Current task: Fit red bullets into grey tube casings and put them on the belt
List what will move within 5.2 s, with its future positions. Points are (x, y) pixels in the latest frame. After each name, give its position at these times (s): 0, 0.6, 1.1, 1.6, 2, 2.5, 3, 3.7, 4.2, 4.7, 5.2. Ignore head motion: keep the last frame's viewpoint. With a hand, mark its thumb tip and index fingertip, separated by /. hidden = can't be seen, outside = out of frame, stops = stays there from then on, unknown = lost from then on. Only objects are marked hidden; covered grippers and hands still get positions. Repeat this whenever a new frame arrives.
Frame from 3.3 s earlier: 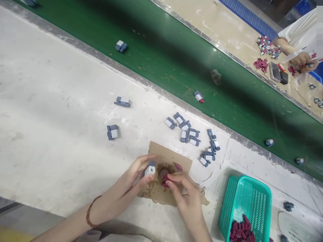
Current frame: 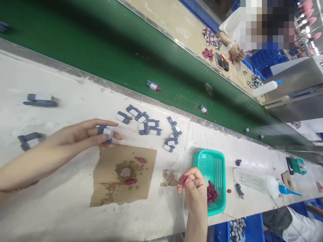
grey tube casing: (106, 133) (82, 162) (85, 167) (96, 176) (98, 180) (103, 180) (136, 90) (165, 91) stops
red bullet: (184, 179) (113, 170) (121, 167) (112, 172) (102, 176) (110, 177) (145, 92) (170, 92) stops
grey tube casing: hidden (108, 70) (108, 70) (108, 70) (108, 70) (108, 70) (108, 70) (129, 75) (121, 112) (109, 163) (90, 170)
red bullet: hidden hidden hidden hidden hidden hidden hidden hidden (202, 181) (200, 178) (118, 176)
left hand: (114, 133)/(115, 127) (98, 168)/(109, 158) (97, 172)/(107, 163) (103, 174)/(96, 195) (104, 179)/(103, 194) (110, 179)/(106, 194) (144, 95)/(143, 91) (130, 77)/(130, 79) unknown
right hand: (187, 178)/(184, 177) (123, 173)/(117, 176) (131, 170)/(126, 173) (122, 174)/(125, 173) (112, 178)/(114, 180) (120, 180)/(116, 185) (200, 174)/(197, 170) (203, 182)/(198, 178) (202, 180)/(197, 177) (200, 180)/(199, 177) (125, 177)/(114, 174)

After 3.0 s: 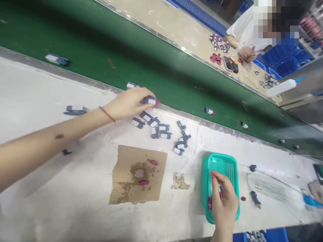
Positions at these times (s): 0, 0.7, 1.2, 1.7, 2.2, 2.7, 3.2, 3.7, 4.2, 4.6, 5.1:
grey tube casing: (150, 101) (175, 100) stops
red bullet: (158, 102) (180, 101) stops
grey tube casing: (132, 85) (143, 87) (136, 117) (126, 165) (106, 171) (109, 169) (112, 175) (114, 179) (121, 180) (152, 147) (168, 123)
red bullet: hidden hidden (214, 188) (211, 184) (121, 178) (131, 169) (131, 172) (111, 177) (124, 178) (161, 148) (175, 122)
left hand: (156, 103)/(155, 100) (144, 88)/(143, 89) unknown
right hand: (211, 180)/(207, 175) (214, 188)/(209, 184) (213, 187)/(208, 183) (211, 186)/(210, 183) (140, 179)/(131, 176) (147, 172)/(140, 173) (146, 175)/(143, 173) (134, 181)/(128, 180) (142, 179)/(134, 181) (177, 173)/(173, 166) (225, 193)/(219, 187)

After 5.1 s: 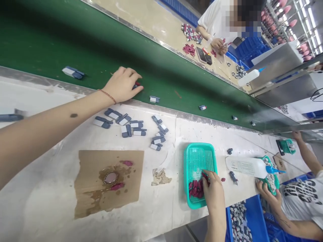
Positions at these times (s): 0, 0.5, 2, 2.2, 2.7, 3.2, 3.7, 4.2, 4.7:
grey tube casing: (173, 120) (206, 108) stops
red bullet: (133, 111) (145, 88) stops
grey tube casing: (154, 99) (165, 99) (94, 175) (100, 175) (99, 179) (96, 179) (135, 111) (158, 94) (158, 94)
red bullet: hidden (199, 172) (112, 176) (122, 171) (108, 176) (113, 174) (149, 113) hidden hidden
grey tube casing: (73, 73) (73, 73) (73, 73) (73, 73) (73, 73) (73, 73) (73, 73) (175, 103) (172, 107)
left hand: (146, 88)/(145, 82) (167, 104)/(168, 101) (63, 177)/(81, 169) (76, 177)/(90, 172) (89, 180)/(100, 174) (102, 177)/(108, 180) (144, 112)/(144, 113) (174, 105)/(178, 100) (174, 103)/(177, 109)
right hand: (205, 176)/(200, 172) (202, 172)/(200, 168) (102, 173)/(102, 181) (104, 168)/(109, 172) (88, 173)/(95, 178) (98, 168)/(107, 174) (183, 161)/(182, 156) (196, 184)/(193, 183) (200, 179)/(199, 178)

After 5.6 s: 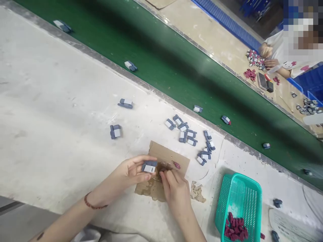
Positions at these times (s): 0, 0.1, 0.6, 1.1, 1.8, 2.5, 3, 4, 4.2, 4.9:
grey tube casing: (149, 167) (150, 168) (154, 174) (158, 181) (197, 168) (257, 141) stops
red bullet: (161, 173) (161, 172) (172, 174) (166, 181) (210, 175) (261, 142) stops
grey tube casing: (198, 109) (198, 109) (198, 109) (198, 109) (198, 109) (208, 130) (213, 141) (200, 136) stops
grey tube casing: (131, 66) (131, 66) (131, 66) (131, 66) (131, 66) (131, 66) (131, 66) (199, 110) (206, 115) (162, 148)
red bullet: hidden hidden hidden hidden hidden hidden (238, 210) (228, 199) (224, 199) (163, 175)
left hand: (154, 173)/(156, 160) (154, 174)/(157, 163) (157, 176)/(163, 174) (162, 182)/(169, 180) (196, 168)/(196, 162) (235, 142)/(238, 138) (213, 144)/(216, 142) (203, 122)/(208, 119) (203, 115)/(206, 115) (165, 150)/(165, 144)
right hand: (164, 172)/(160, 184) (165, 172)/(161, 184) (175, 171)/(173, 180) (169, 177)/(166, 185) (207, 182)/(199, 176) (233, 221)/(227, 219) (239, 212)/(234, 207) (233, 201)/(228, 198) (233, 199)/(224, 200) (168, 178)/(160, 178)

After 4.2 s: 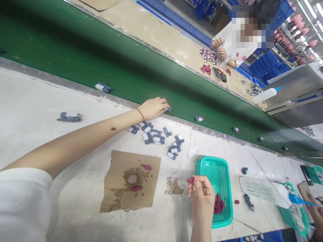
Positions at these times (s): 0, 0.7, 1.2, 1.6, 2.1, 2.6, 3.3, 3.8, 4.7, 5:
grey tube casing: (168, 109) (126, 152) (126, 166) (124, 165) (133, 173) (137, 177) (140, 179) (155, 106) (212, 120) (212, 120)
red bullet: (190, 180) (140, 179) (148, 182) (159, 171) (153, 177) (150, 181) (148, 182) (160, 109) (215, 122) (215, 122)
grey tube casing: (103, 87) (103, 87) (103, 87) (103, 87) (103, 87) (103, 87) (103, 87) (103, 87) (198, 121) (165, 146)
red bullet: hidden hidden hidden hidden hidden hidden hidden hidden (210, 192) (185, 185)
left hand: (165, 110)/(169, 109) (116, 151)/(120, 146) (111, 162)/(114, 160) (113, 165)/(116, 157) (117, 170)/(123, 163) (117, 170)/(130, 167) (130, 174)/(135, 170) (160, 111)/(160, 106) (193, 122)/(196, 118) (172, 138)/(167, 139)
right hand: (195, 177)/(192, 181) (132, 179)/(125, 183) (131, 176)/(125, 181) (143, 167)/(143, 170) (139, 173)/(137, 173) (134, 179)/(127, 178) (136, 181)/(130, 187) (213, 188)/(210, 184) (214, 192)/(209, 185) (188, 182)/(187, 182)

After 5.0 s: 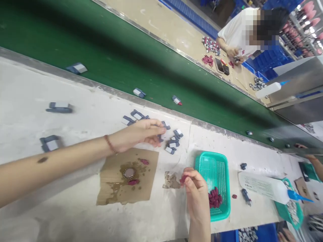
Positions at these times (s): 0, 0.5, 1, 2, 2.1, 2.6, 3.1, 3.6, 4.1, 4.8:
grey tube casing: (159, 138) (113, 164) (117, 169) (118, 173) (121, 172) (128, 90) (164, 99) stops
red bullet: (183, 179) (109, 169) (114, 163) (106, 167) (113, 167) (138, 92) (157, 97) (173, 100) stops
grey tube casing: (77, 68) (77, 68) (77, 68) (77, 68) (77, 68) (77, 68) (162, 101) hidden hidden (163, 122)
grey tube casing: (139, 93) (139, 93) (139, 93) (139, 93) (139, 93) (139, 93) (139, 93) (139, 93) (212, 120) (118, 143)
red bullet: hidden hidden hidden hidden hidden hidden hidden hidden (203, 199) (158, 174)
left hand: (171, 131)/(165, 132) (110, 164)/(115, 158) (117, 173)/(120, 165) (122, 174)/(125, 172) (124, 174)/(129, 172) (136, 94)/(135, 90) (164, 103)/(165, 100) (195, 124)/(200, 120) (203, 119)/(206, 119) (118, 145)/(119, 141)
right hand: (187, 177)/(185, 177) (127, 167)/(130, 180) (135, 158)/(139, 170) (131, 164)/(134, 174) (135, 163)/(138, 174) (199, 174)/(196, 172) (212, 196)/(208, 189) (201, 196)/(196, 191) (205, 196)/(203, 196) (160, 173)/(159, 177)

